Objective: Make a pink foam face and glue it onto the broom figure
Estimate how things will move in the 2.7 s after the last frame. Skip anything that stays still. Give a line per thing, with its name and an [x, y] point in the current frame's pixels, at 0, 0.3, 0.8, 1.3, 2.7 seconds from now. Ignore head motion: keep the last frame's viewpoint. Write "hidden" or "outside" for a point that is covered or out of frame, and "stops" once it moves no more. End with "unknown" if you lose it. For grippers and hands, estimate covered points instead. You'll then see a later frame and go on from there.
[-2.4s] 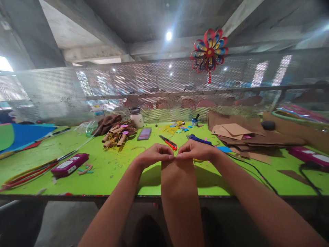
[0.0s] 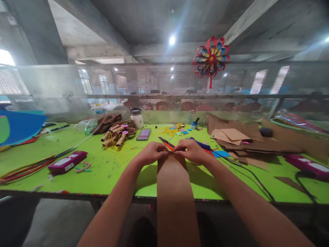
long brown paper strip: [175, 199] [177, 205] [178, 200] [181, 210] [176, 199]

